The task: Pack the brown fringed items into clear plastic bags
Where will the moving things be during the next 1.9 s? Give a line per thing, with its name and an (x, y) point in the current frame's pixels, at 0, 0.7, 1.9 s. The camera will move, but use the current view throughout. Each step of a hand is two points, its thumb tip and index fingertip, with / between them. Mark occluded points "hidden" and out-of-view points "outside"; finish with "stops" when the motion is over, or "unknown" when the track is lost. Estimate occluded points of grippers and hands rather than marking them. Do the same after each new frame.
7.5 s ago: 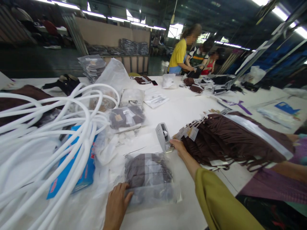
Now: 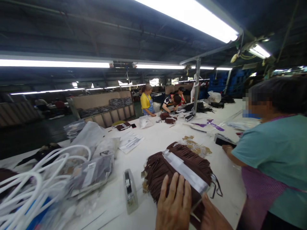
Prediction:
brown fringed bundle with white band: (178, 174) outside outside
left hand: (189, 199)/(190, 184) outside/(102, 229) outside
right hand: (191, 200)/(186, 192) outside outside

